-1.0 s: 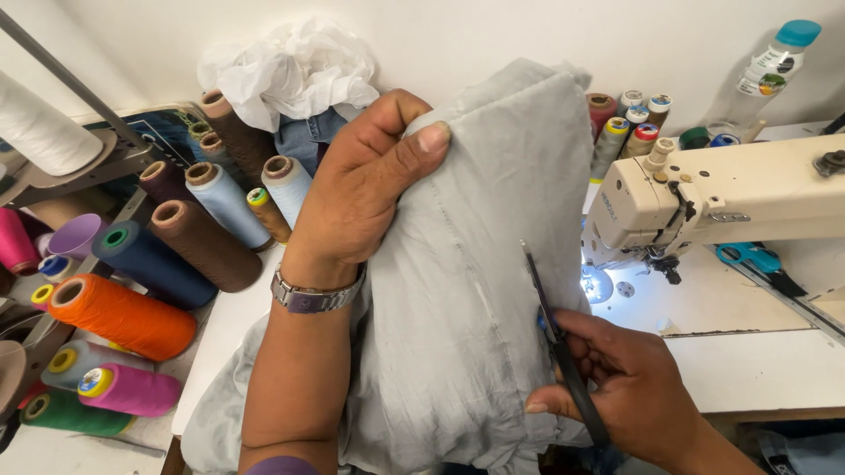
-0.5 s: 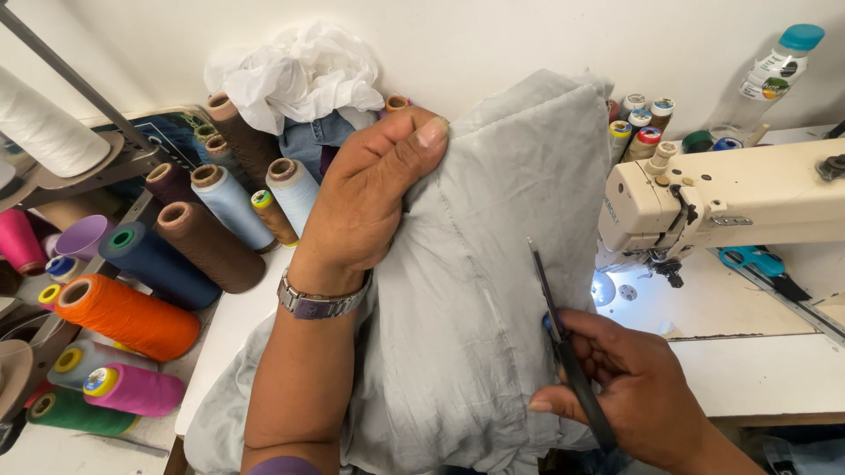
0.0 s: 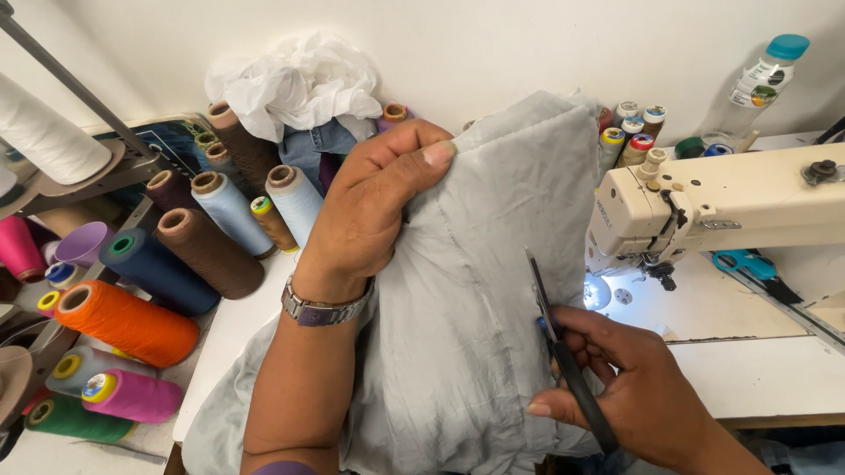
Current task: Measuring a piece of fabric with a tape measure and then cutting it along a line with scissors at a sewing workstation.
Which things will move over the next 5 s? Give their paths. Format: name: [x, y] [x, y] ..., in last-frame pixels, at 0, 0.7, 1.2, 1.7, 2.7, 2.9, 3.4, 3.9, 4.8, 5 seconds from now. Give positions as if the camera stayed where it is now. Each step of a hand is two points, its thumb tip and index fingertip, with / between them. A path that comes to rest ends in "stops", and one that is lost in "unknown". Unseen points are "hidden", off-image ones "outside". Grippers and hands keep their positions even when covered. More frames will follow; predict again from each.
black-handled scissors: [558, 346] [557, 340] [555, 339] [562, 351] [551, 340] [551, 338] [551, 337] [554, 332] [549, 325] [562, 349]
left hand: [442, 148]/[454, 171] [468, 198]/[461, 177] [471, 202]/[462, 180] [472, 198]/[459, 183] [459, 198]/[444, 182] [467, 206]/[451, 190] [470, 212]/[455, 194] [475, 220]/[462, 201] [481, 226]/[464, 211] [479, 220]/[465, 202]
right hand: [536, 408]/[545, 317] [537, 402]/[546, 320] [534, 403]/[545, 317] [542, 420]/[547, 319] [529, 401]/[549, 342] [525, 409]/[542, 331] [524, 398]/[544, 330] [529, 393]/[544, 330] [529, 395]/[543, 331] [540, 439]/[551, 354]

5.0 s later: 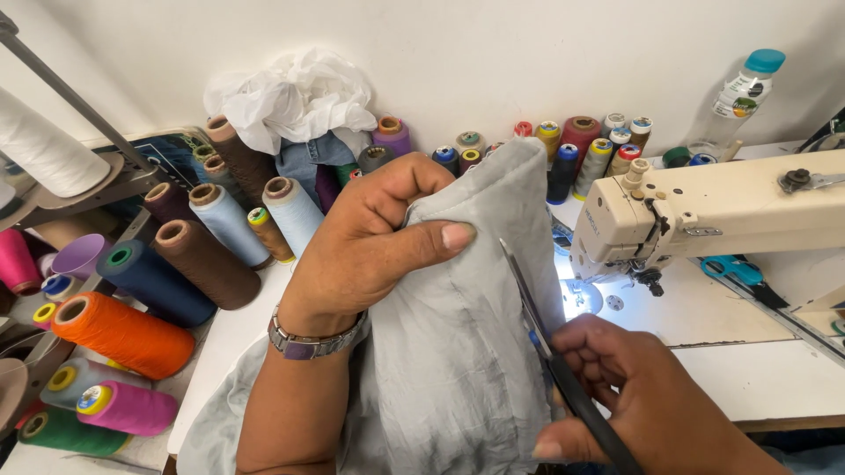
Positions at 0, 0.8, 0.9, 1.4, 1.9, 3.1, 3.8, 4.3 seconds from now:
light grey fabric: [457, 321] [452, 324] [453, 323] [449, 327] [456, 325] [455, 325] [449, 331] [451, 337]
black-handled scissors: [553, 356] [541, 336] [546, 344] [536, 335] [547, 356] [530, 335] stops
left hand: [467, 232]/[454, 214] [472, 235]/[469, 232] [471, 229]/[466, 233] [471, 241]/[469, 242] [474, 240]/[486, 213] [470, 233]/[472, 185] [473, 242]/[468, 173] [481, 256]/[493, 171]
right hand: [533, 446]/[543, 361] [521, 406]/[535, 340] [523, 424]/[537, 346] [518, 426]/[530, 338] [527, 439]/[536, 353] [497, 417]/[518, 333] [507, 387]/[529, 331] [508, 383]/[526, 331]

